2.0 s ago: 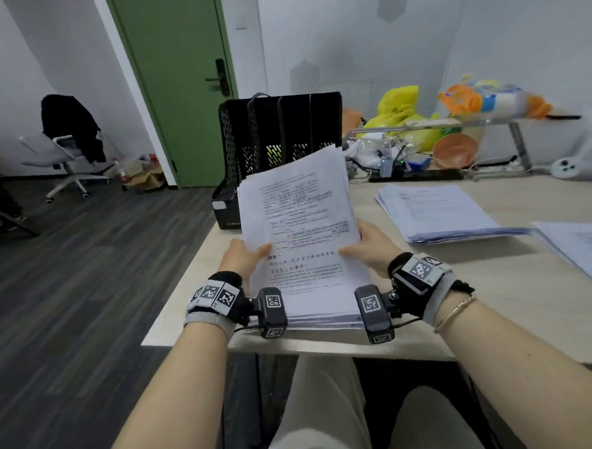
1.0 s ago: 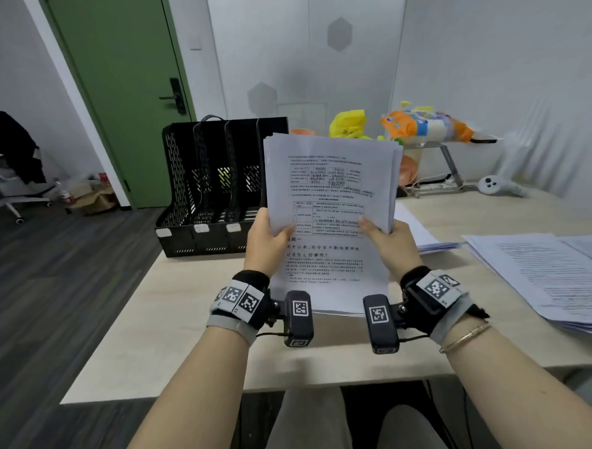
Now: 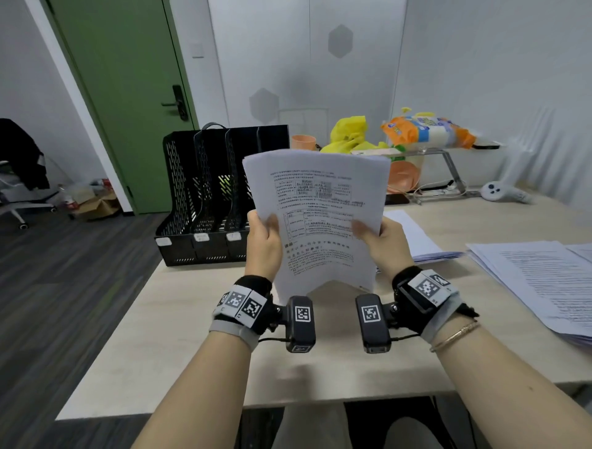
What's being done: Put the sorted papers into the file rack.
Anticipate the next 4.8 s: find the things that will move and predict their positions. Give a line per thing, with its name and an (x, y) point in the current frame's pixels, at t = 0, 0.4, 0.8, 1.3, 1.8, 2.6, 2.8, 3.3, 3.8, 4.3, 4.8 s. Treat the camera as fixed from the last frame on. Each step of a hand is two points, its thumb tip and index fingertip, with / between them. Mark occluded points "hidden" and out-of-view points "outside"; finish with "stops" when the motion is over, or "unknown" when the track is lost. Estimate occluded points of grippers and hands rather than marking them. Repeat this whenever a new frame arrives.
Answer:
stack of printed papers with tables on the top page: (320, 222) (322, 218) (319, 220) (329, 232) (338, 241) (332, 245) (329, 238) (330, 249) (319, 234) (317, 246) (318, 236)
left hand: (273, 211)/(270, 213) (278, 204)/(273, 204) (273, 200)/(268, 209) (284, 222)/(282, 214) (293, 210)/(286, 203) (262, 223)/(264, 217) (259, 224)/(258, 219) (277, 242)/(247, 230) (263, 245)/(249, 233) (268, 250)/(257, 245) (262, 245)/(254, 241)
right hand: (353, 220)/(351, 220) (360, 212)/(358, 205) (359, 220)/(355, 217) (371, 227)/(368, 219) (372, 208)/(351, 205) (389, 240)/(393, 236) (389, 225)/(391, 227) (380, 243)/(383, 237) (361, 251)/(360, 243) (361, 264)/(358, 260) (361, 253)/(361, 247)

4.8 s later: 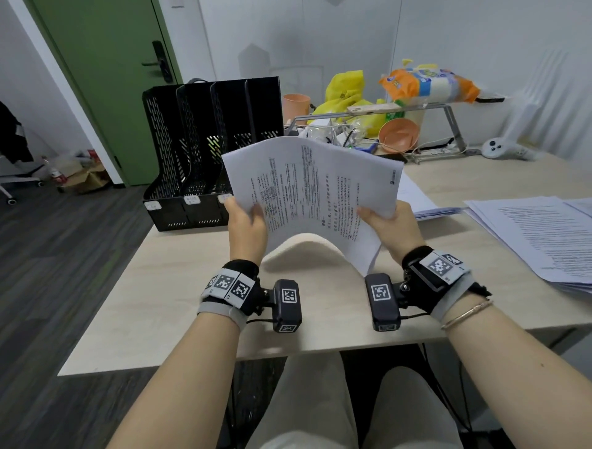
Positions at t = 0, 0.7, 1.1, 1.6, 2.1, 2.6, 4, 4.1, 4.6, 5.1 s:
stack of printed papers with tables on the top page: (313, 193) (330, 181) (312, 188) (320, 180) (329, 166) (338, 157) (310, 165) (310, 169) (306, 163) (276, 160)
left hand: (255, 203)/(246, 199) (247, 172)/(251, 176) (246, 156)/(258, 152) (262, 119)/(245, 86) (271, 120)/(267, 147) (296, 171)/(285, 161) (290, 191)/(290, 190) (291, 193)/(292, 192) (280, 193)/(287, 191) (264, 193)/(266, 193)
right hand: (357, 208)/(357, 202) (385, 182)/(384, 176) (387, 173)/(427, 135) (351, 157)/(351, 163) (359, 155)/(362, 149) (366, 151)/(366, 151) (331, 185)/(329, 181) (330, 189)/(327, 186) (337, 168)/(338, 166) (314, 156)/(314, 159)

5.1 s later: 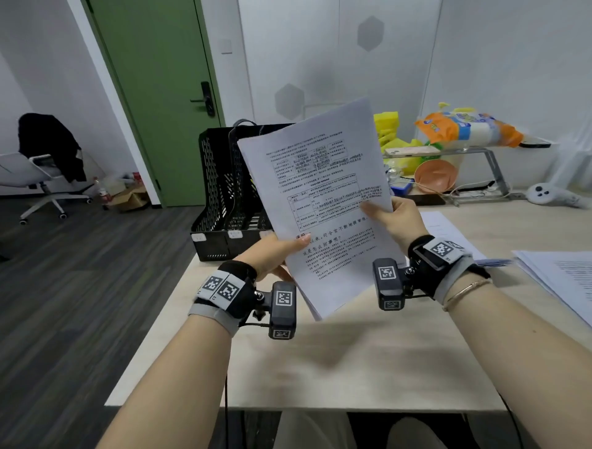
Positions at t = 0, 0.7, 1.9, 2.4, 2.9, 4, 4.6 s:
stack of printed papers with tables on the top page: (324, 206) (220, 166) (231, 156) (233, 172) (227, 177) (233, 185) (228, 195)
left hand: (311, 237)/(312, 236) (209, 193)/(217, 197) (213, 184)/(210, 193) (219, 211)/(219, 216) (208, 204)/(209, 203) (242, 200)/(224, 176) (315, 185)/(313, 178)
right hand: (362, 204)/(361, 206) (240, 213)/(259, 197) (214, 215)/(216, 193) (216, 179)/(223, 187) (212, 196)/(218, 199) (240, 213)/(241, 202) (345, 198)/(340, 187)

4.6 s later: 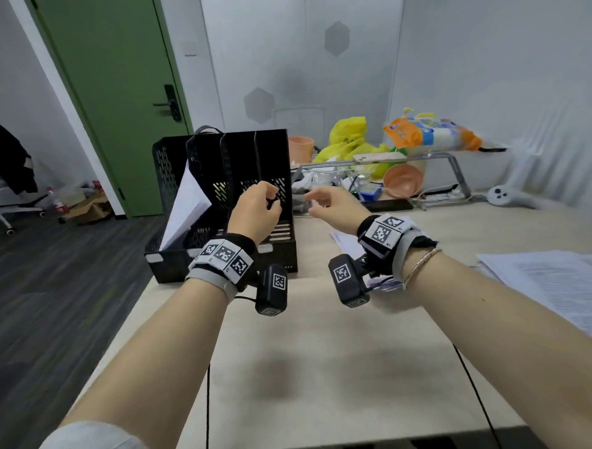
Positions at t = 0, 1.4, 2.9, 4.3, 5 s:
stack of printed papers with highlighted headings: (356, 252) (396, 261) (410, 208) (417, 216) (421, 255)
left hand: (278, 199)/(276, 191) (387, 297)/(360, 269) (382, 224)/(384, 222) (368, 181)/(347, 157) (366, 188)/(369, 164)
right hand: (310, 211)/(305, 199) (434, 290)/(452, 283) (456, 239)/(448, 223) (443, 214)/(444, 210) (457, 212)/(453, 218)

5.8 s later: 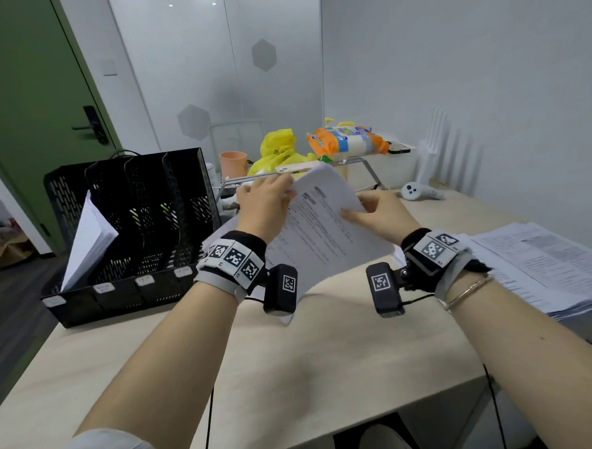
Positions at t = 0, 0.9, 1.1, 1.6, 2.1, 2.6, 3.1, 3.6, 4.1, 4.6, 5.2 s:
stack of printed papers with highlighted headings: (310, 236) (336, 230) (330, 245) (324, 241) (327, 241) (326, 241) (326, 240) (321, 233) (321, 214) (330, 248) (317, 233)
left hand: (287, 187)/(288, 186) (288, 232)/(283, 223) (290, 247)/(286, 239) (257, 220)/(247, 197) (255, 222)/(259, 192) (256, 218)/(259, 193) (266, 226)/(257, 218) (331, 190)/(324, 191) (268, 168)/(274, 167) (277, 203)/(247, 174) (252, 224)/(255, 215)
right hand: (341, 212)/(340, 206) (385, 214)/(386, 217) (362, 246)/(366, 239) (366, 243)/(369, 240) (366, 245)/(369, 243) (366, 243)/(368, 242) (363, 239)/(366, 241) (354, 219)/(365, 228) (363, 213)/(374, 202) (357, 200)/(349, 202) (371, 240)/(379, 229)

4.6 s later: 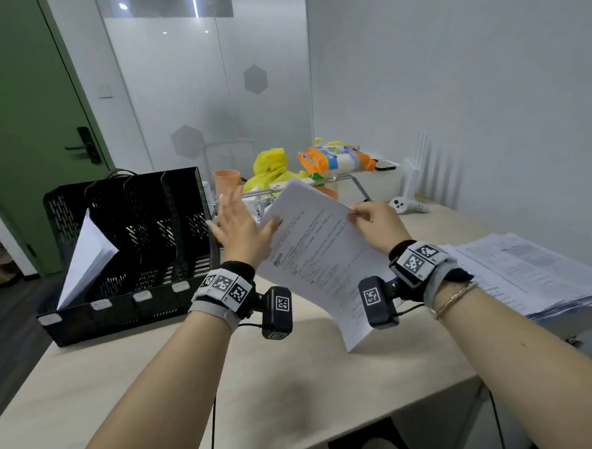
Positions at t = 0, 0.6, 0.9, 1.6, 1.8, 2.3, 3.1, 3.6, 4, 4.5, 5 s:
stack of printed papers with highlighted headings: (324, 259) (311, 246) (301, 258) (301, 258) (302, 251) (306, 260) (308, 257) (303, 235) (305, 243) (314, 237) (319, 233)
left hand: (273, 218)/(244, 191) (249, 238)/(252, 230) (242, 247)/(236, 241) (235, 252)/(222, 211) (233, 246)/(229, 210) (237, 248)/(234, 217) (251, 253)/(243, 250) (257, 207)/(256, 204) (282, 191)/(272, 193) (270, 206)/(230, 203) (286, 222)/(289, 226)
right hand: (348, 214)/(340, 216) (362, 252)/(369, 240) (352, 264)/(352, 260) (342, 263)/(342, 264) (345, 254)/(346, 257) (347, 265)/(347, 264) (352, 273)/(351, 268) (361, 235)/(396, 195) (331, 219)/(330, 225) (352, 216)/(348, 218) (339, 229)/(337, 227)

